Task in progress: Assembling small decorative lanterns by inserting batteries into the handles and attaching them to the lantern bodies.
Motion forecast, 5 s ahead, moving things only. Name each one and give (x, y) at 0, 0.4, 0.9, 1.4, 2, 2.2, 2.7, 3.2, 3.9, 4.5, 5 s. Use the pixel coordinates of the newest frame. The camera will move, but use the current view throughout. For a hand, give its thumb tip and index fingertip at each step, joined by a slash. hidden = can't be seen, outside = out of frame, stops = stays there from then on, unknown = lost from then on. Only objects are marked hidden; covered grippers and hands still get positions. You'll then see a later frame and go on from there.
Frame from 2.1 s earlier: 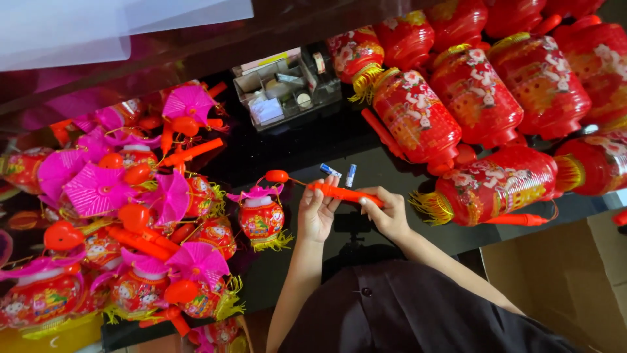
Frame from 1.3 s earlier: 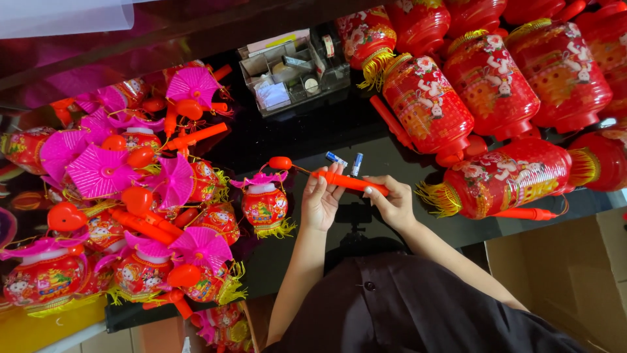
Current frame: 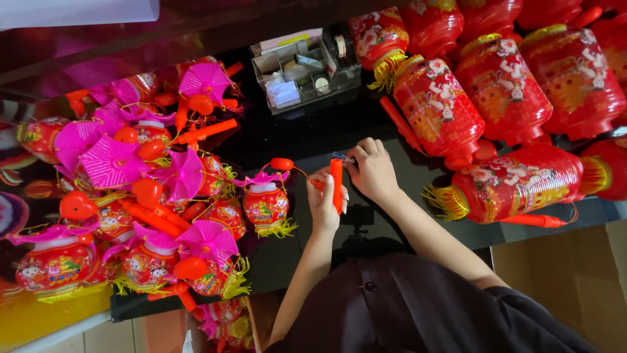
red-orange plastic handle tube: (337, 185) (341, 187) (342, 192) (343, 193) (344, 192) (346, 193) (346, 194) (347, 195) (345, 193) (357, 186) (355, 189)
blue and white battery: (343, 158) (352, 170) (359, 170) hidden hidden hidden hidden hidden hidden hidden hidden
blue and white battery: (364, 166) (364, 166) (364, 166) (364, 166) (360, 161) (365, 163) (360, 170) (366, 169) (352, 171) (348, 173) hidden
left hand: (327, 174)/(326, 175) (335, 179)/(326, 181) (339, 185)/(328, 185) (340, 186)/(329, 186) (342, 186)/(331, 186) (345, 187)/(333, 187) (344, 187)/(332, 186) (346, 188)/(333, 187) (341, 185)/(333, 184) (318, 164)/(325, 157) (338, 173)/(336, 161)
right hand: (346, 165)/(352, 157) (357, 166)/(359, 164) (364, 162)/(362, 163) (357, 161)/(357, 146) (360, 163)/(356, 149) (367, 160)/(371, 145) (364, 170)/(369, 159) (370, 167)/(377, 157) (350, 192)/(356, 154) (354, 193)/(351, 181) (349, 191)/(351, 176)

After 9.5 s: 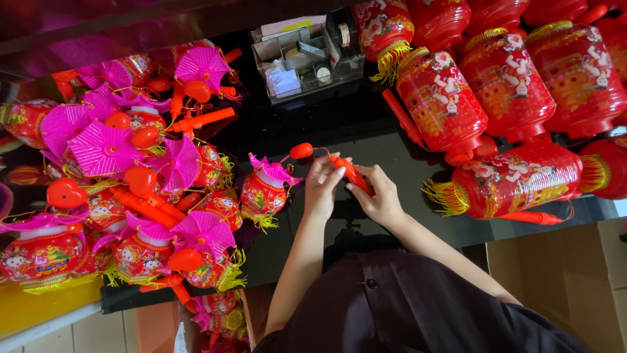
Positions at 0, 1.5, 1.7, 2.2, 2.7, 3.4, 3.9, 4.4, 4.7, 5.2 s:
small red lantern with pink roof: (265, 191) (265, 191) (265, 191) (265, 191) (265, 191) (265, 191) (265, 191) (265, 191) (274, 185) (281, 183)
red-orange plastic handle tube: (357, 178) (359, 181) (357, 180) (359, 181) (357, 180) (359, 181) (363, 185) (364, 184) (367, 186) (377, 184)
left hand: (345, 169)/(338, 153) (349, 171)/(343, 158) (349, 171)/(342, 160) (349, 171)/(344, 156) (350, 172)/(345, 155) (349, 171)/(346, 162) (349, 171)/(346, 154) (347, 171)/(346, 154) (350, 173)/(349, 154) (298, 186)/(279, 163)
right hand: (351, 184)/(357, 169) (350, 184)/(357, 172) (351, 183)/(353, 170) (351, 187)/(359, 175) (350, 187)/(357, 173) (353, 187)/(365, 175) (364, 178)/(356, 171) (361, 179)/(356, 187) (359, 179)/(358, 191) (376, 168)/(357, 175)

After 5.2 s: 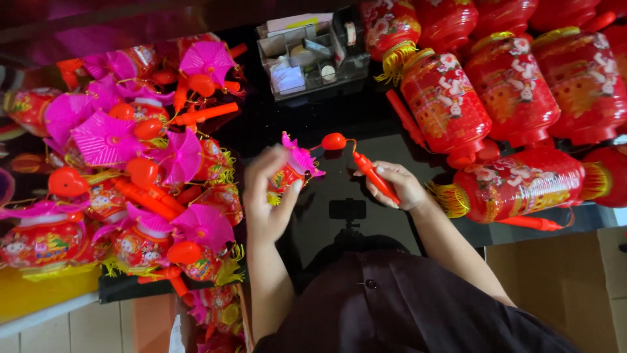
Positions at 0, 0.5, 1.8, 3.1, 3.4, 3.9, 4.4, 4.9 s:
small red lantern with pink roof: (285, 174) (309, 174) (326, 175) (327, 180) (338, 187) (340, 189) (346, 204) (346, 204)
left hand: (300, 181)/(283, 157) (323, 179)/(297, 166) (316, 183)/(322, 160) (314, 184)/(323, 162) (337, 191)/(337, 172) (351, 229)/(330, 177) (334, 212)/(336, 216) (328, 211)/(317, 188)
right hand: (379, 167)/(359, 173) (386, 161)/(368, 160) (380, 165)/(365, 164) (370, 175)/(364, 171) (377, 168)/(371, 168) (372, 195)/(372, 180) (387, 224)/(372, 205) (383, 222)/(372, 208)

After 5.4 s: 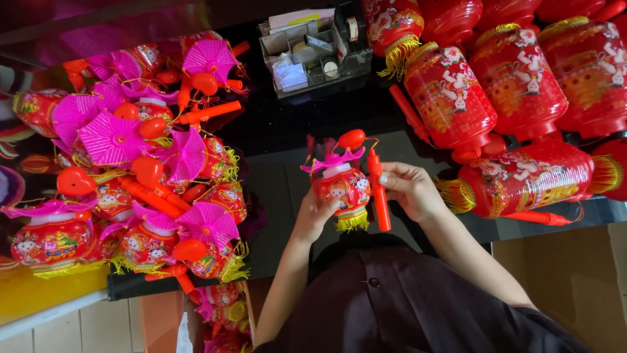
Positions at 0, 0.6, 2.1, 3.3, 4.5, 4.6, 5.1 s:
small red lantern with pink roof: (342, 188) (330, 183) (294, 175) stops
red-orange plastic handle tube: (379, 195) (378, 178) (376, 182) (375, 167) stops
left hand: (343, 203)/(340, 179) (302, 181)/(341, 174) (369, 171)/(378, 165) (352, 158)/(359, 144) (348, 161)/(353, 148) stops
right hand: (381, 179)/(375, 170) (383, 161)/(367, 158) (378, 188)/(380, 179) (391, 175)/(381, 166) (379, 181)/(390, 176) (376, 179)/(385, 169) (376, 180)/(385, 173)

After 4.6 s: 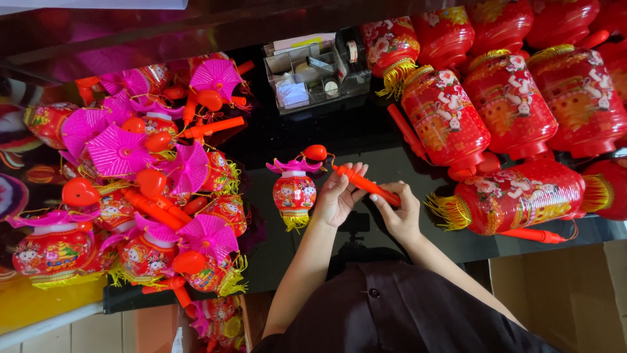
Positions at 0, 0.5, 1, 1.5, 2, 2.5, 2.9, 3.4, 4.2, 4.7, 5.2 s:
red-orange plastic handle tube: (373, 189) (373, 188) (373, 187) (371, 187) (371, 192) (357, 216) (375, 163) (363, 185) (353, 147) (361, 140) (376, 210)
blue and white battery: hidden hidden hidden hidden hidden hidden (349, 194) (353, 188) (350, 152) (348, 129) (355, 132)
blue and white battery: hidden hidden hidden hidden hidden (339, 185) (339, 187) (344, 187) hidden hidden (358, 150)
left hand: (346, 176)/(351, 164) (344, 175)/(349, 162) (344, 174)/(349, 162) (342, 173)/(347, 161) (340, 171)/(345, 160) (329, 165)/(340, 162) (333, 166)/(348, 163) (335, 167)/(348, 164) (327, 174)/(335, 169) (338, 168)/(343, 164) (346, 178)/(349, 168)
right hand: (373, 195)/(382, 185) (373, 196)/(382, 189) (379, 193)/(384, 197) (381, 192)/(380, 198) (374, 199)/(383, 195) (358, 223)/(358, 214) (376, 162)/(381, 153) (347, 198)/(361, 184) (353, 157)/(358, 140) (352, 144)/(360, 125) (364, 207)/(366, 201)

